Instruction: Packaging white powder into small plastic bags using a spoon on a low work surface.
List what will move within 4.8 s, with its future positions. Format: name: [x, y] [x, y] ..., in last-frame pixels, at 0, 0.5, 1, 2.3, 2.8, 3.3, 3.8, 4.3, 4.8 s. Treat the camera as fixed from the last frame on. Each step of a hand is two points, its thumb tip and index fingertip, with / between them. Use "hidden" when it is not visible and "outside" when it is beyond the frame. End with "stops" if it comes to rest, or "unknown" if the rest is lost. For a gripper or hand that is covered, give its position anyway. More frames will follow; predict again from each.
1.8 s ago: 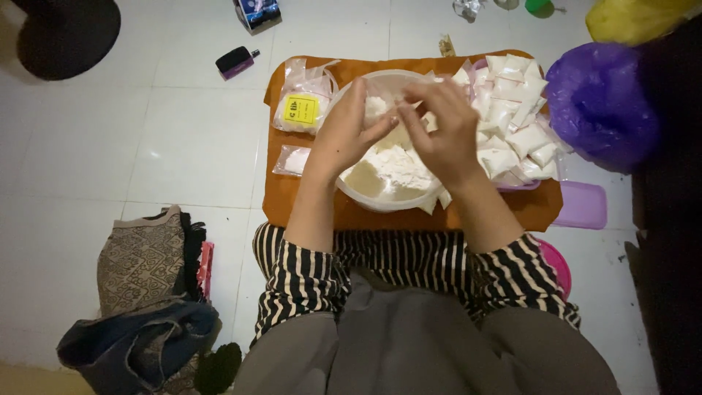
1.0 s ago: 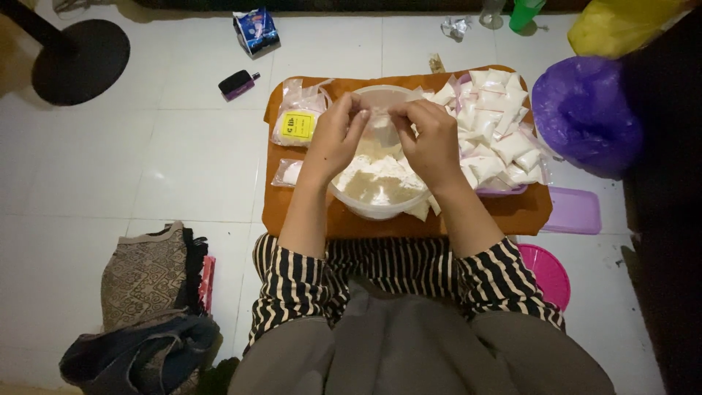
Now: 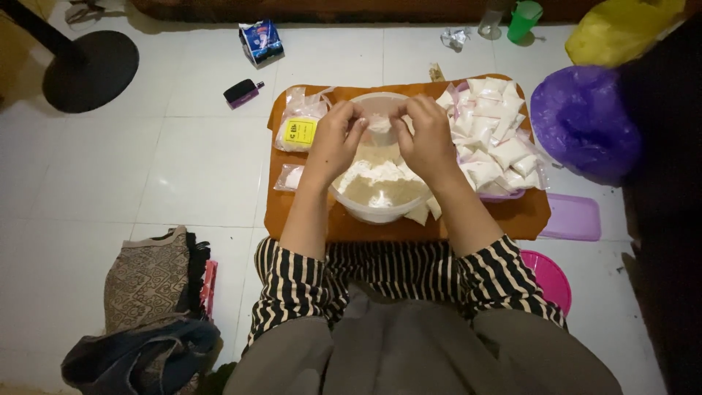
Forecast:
small clear plastic bag: [380, 126] [380, 130] [378, 136] [375, 139] [374, 140] [376, 138] [377, 137] [470, 130] [453, 150]
left hand: [365, 121]/[364, 122] [369, 123]/[368, 126] [376, 132]/[373, 125] [366, 133]/[352, 119] [363, 131]/[350, 115] [361, 130]/[348, 116] [364, 132]/[352, 115] [368, 124]/[353, 110] [348, 112]/[339, 109]
right hand: [393, 119]/[395, 119] [392, 128]/[394, 121] [385, 132]/[386, 124] [384, 134]/[384, 124] [392, 133]/[391, 122] [394, 131]/[393, 117] [392, 129]/[391, 129] [495, 119]/[486, 117] [466, 138]/[468, 134]

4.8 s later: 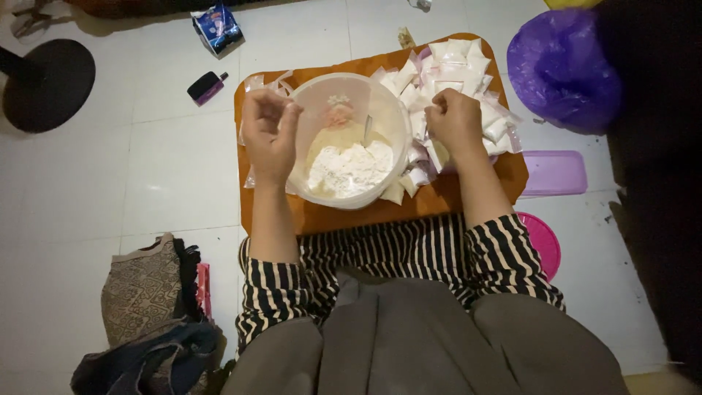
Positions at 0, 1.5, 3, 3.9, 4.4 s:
low orange-brown table: [375, 136] [377, 139] [384, 165] stops
pack of bags with yellow label: [241, 131] [241, 131] [241, 131] [257, 148] [262, 154]
small stack of empty zip bags: [246, 180] [246, 180] [246, 180] [260, 203] [265, 212]
left hand: [292, 102]/[281, 101] [257, 158]/[239, 145] [257, 179]/[241, 166] [277, 157]/[272, 148] [281, 213]/[278, 207]
right hand: [434, 108]/[435, 103] [499, 114]/[506, 105] [507, 155]/[506, 154] [445, 126]/[439, 126] [298, 282]/[287, 278]

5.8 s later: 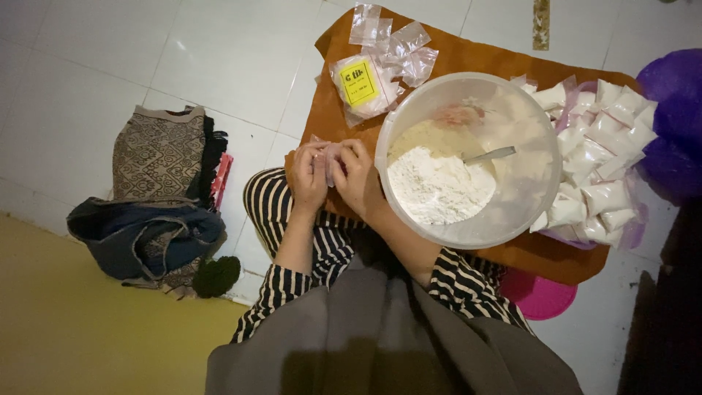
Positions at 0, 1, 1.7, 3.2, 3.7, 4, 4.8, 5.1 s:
small clear plastic bag: [328, 162] [392, 227] [486, 146] [498, 132] [509, 125] [503, 128] [487, 140] [492, 146]
small stack of empty zip bags: [320, 160] [346, 169] stops
left hand: [319, 150]/[325, 163] [324, 149]/[337, 134] [465, 123]/[471, 87] [498, 152]/[500, 124] [498, 151]/[503, 129] [488, 145]/[497, 124] [489, 159]/[512, 114] [493, 173]/[517, 126]
right hand: [335, 157]/[336, 159] [412, 219]/[411, 218] [501, 159]/[520, 123] [490, 148]/[493, 145] [488, 150]/[493, 150] [491, 149]/[494, 151] [511, 144]/[491, 147] [511, 152]/[492, 158]

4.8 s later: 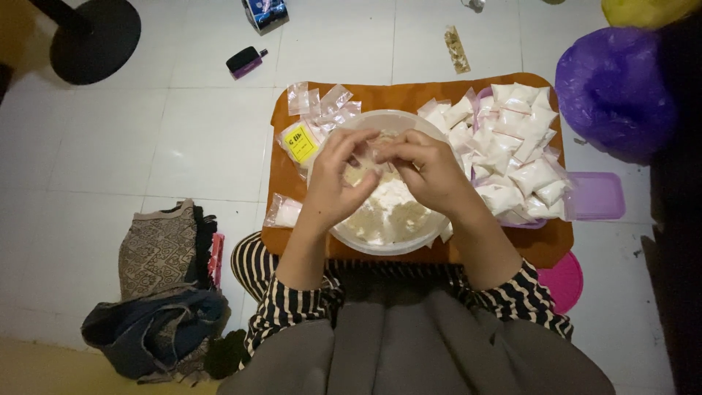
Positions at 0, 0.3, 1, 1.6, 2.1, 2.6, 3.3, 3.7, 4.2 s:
small clear plastic bag: [373, 157] [383, 160] [379, 159] [358, 153] [346, 147] [353, 124] [345, 113] [359, 107] [364, 112]
long metal spoon: hidden hidden hidden hidden [397, 173] [391, 142] [425, 99] [474, 52] [422, 62]
translucent bowl of white powder: [385, 182] [385, 182] [385, 182] [385, 182] [385, 182] [389, 163] [388, 151] stops
left hand: [379, 171]/[379, 132] [394, 181]/[391, 139] [393, 180]/[380, 150] [380, 161]/[354, 154] [369, 146]/[343, 146] [379, 128]/[349, 130] [367, 114]/[350, 121] [376, 106]/[356, 116] [389, 119]/[381, 102]
right hand: [396, 155]/[379, 161] [402, 160]/[386, 170] [400, 164]/[378, 162] [411, 144]/[409, 132] [401, 157]/[400, 157] [401, 124]/[404, 129] [451, 73]/[459, 53] [519, 18]/[530, 1] [453, 29]/[456, 5]

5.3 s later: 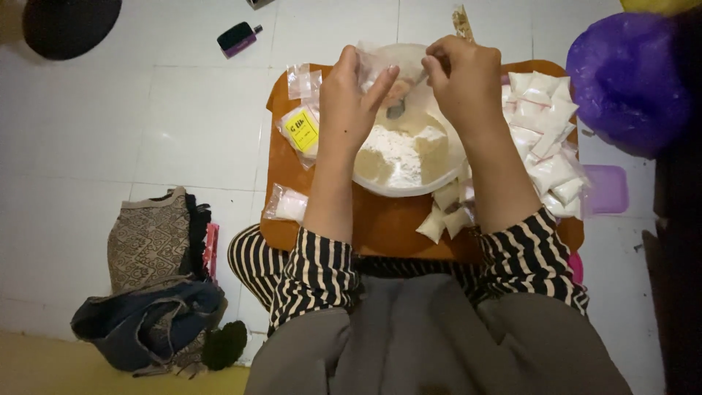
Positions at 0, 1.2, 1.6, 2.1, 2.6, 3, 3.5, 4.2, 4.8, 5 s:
small clear plastic bag: [373, 68] [377, 74] [389, 82] [386, 84] [363, 66] [360, 74] [366, 91] [358, 89] [362, 86] [363, 85]
long metal spoon: [412, 88] [460, 58] [506, 24] [444, 64] [493, 39] [402, 98] [399, 116] [427, 80] [434, 73] [436, 71]
left hand: [394, 67]/[363, 81] [400, 74]/[364, 88] [413, 91]/[381, 92] [412, 84]/[388, 87] [390, 65]/[369, 73] [377, 74]/[370, 67] [386, 88]/[372, 87] [380, 82]/[366, 79] [386, 82]/[368, 86] [388, 82]/[368, 85]
right hand: [428, 57]/[426, 59] [510, 24]/[507, 15] outside/[574, 11] [485, 41]/[480, 49] [576, 20]/[573, 11] [418, 82]/[415, 68] [401, 107]/[400, 110] [448, 51]/[438, 57] [466, 42]/[452, 50] [470, 42]/[454, 50]

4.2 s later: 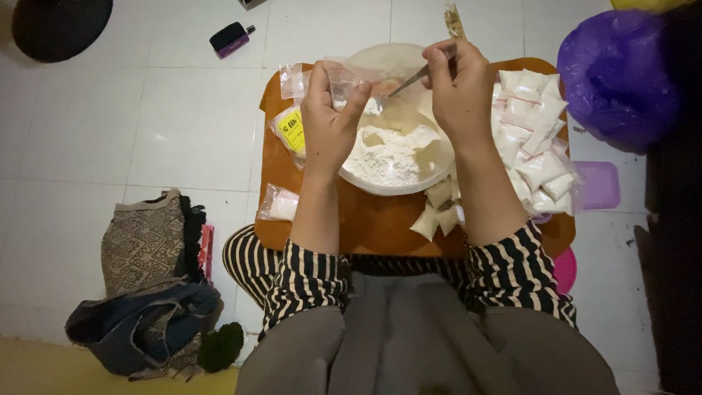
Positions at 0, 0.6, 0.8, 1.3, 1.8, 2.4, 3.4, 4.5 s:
small clear plastic bag: [346, 88] [350, 85] [351, 84] [365, 87] [366, 90] [357, 86] [357, 63] [348, 61]
long metal spoon: [415, 78] [421, 71] [423, 70] [491, 19] [423, 64] [463, 55] [410, 74] [425, 39]
left hand: [366, 80]/[354, 78] [372, 81]/[356, 84] [374, 81]/[356, 84] [390, 87]/[371, 88] [393, 89]/[375, 95] [379, 83]/[360, 88] [382, 71]/[364, 59] [375, 59]/[351, 58]
right hand: [435, 49]/[426, 55] [452, 40]/[439, 49] [456, 40]/[441, 48] outside [461, 32]/[449, 66] [510, 32]/[497, 39] [408, 63]/[413, 67] [461, 1]/[452, 15]

